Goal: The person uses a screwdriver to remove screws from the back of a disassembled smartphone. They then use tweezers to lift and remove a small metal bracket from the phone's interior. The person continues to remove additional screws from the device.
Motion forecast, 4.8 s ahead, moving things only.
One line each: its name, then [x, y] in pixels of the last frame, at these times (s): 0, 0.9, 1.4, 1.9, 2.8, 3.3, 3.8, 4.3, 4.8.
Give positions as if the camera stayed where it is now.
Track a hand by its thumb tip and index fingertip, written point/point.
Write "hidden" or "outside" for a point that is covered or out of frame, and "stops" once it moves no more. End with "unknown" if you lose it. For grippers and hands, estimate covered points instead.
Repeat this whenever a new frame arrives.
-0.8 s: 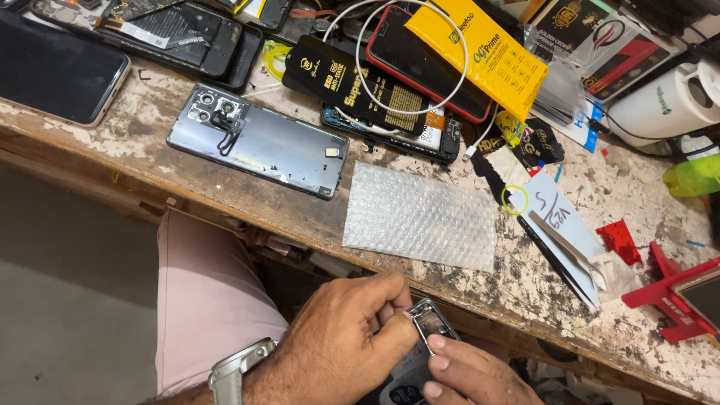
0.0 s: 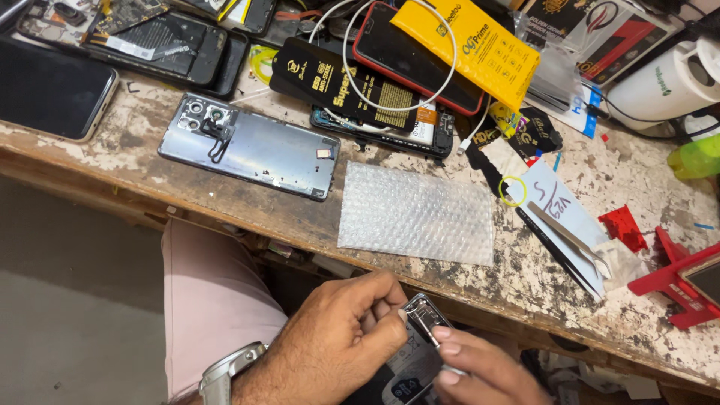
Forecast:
opened smartphone with exposed internals: [407, 369] [405, 368] [407, 371] [418, 376] [426, 382] [425, 375] [438, 295] [434, 232] [449, 215]
silver precision screwdriver: [441, 354] [418, 342] [426, 356] [680, 369] [480, 301] [443, 306] [611, 258] [609, 295] [640, 300]
left hand: [403, 321]/[396, 318] [398, 321]/[394, 320] [399, 323]/[395, 322] [402, 331]/[395, 325] [415, 341]/[403, 329] [426, 361]/[418, 345] [456, 248]/[445, 244] [482, 191]/[466, 189] [473, 201]/[476, 164]
right hand: [434, 387]/[443, 370] [427, 401]/[421, 382] [429, 392]/[429, 387] outside/[702, 322] [447, 340]/[437, 282] [451, 361]/[453, 305] [569, 245]/[548, 246] [620, 276]/[574, 277] [714, 277]/[652, 283]

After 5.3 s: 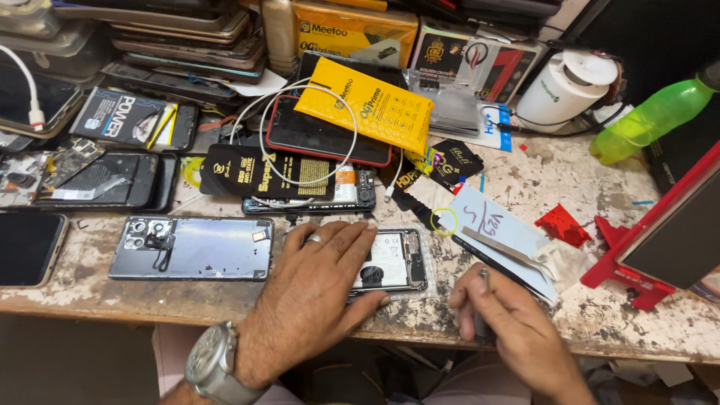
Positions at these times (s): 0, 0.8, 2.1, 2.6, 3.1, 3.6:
opened smartphone with exposed internals: [366, 261] [350, 276] stops
silver precision screwdriver: [481, 301] [478, 308] [418, 255] [266, 255] [231, 260] [273, 278]
left hand: [382, 299]/[367, 227] [382, 338]/[376, 292] [108, 293]/[109, 273] [119, 293]/[110, 274] [146, 297]/[141, 274] [200, 311]/[186, 280]
right hand: [478, 282]/[459, 301] [499, 272]/[470, 296] [407, 265]/[440, 232] [260, 270]/[274, 244] [229, 272]/[240, 248] [267, 294]/[284, 267]

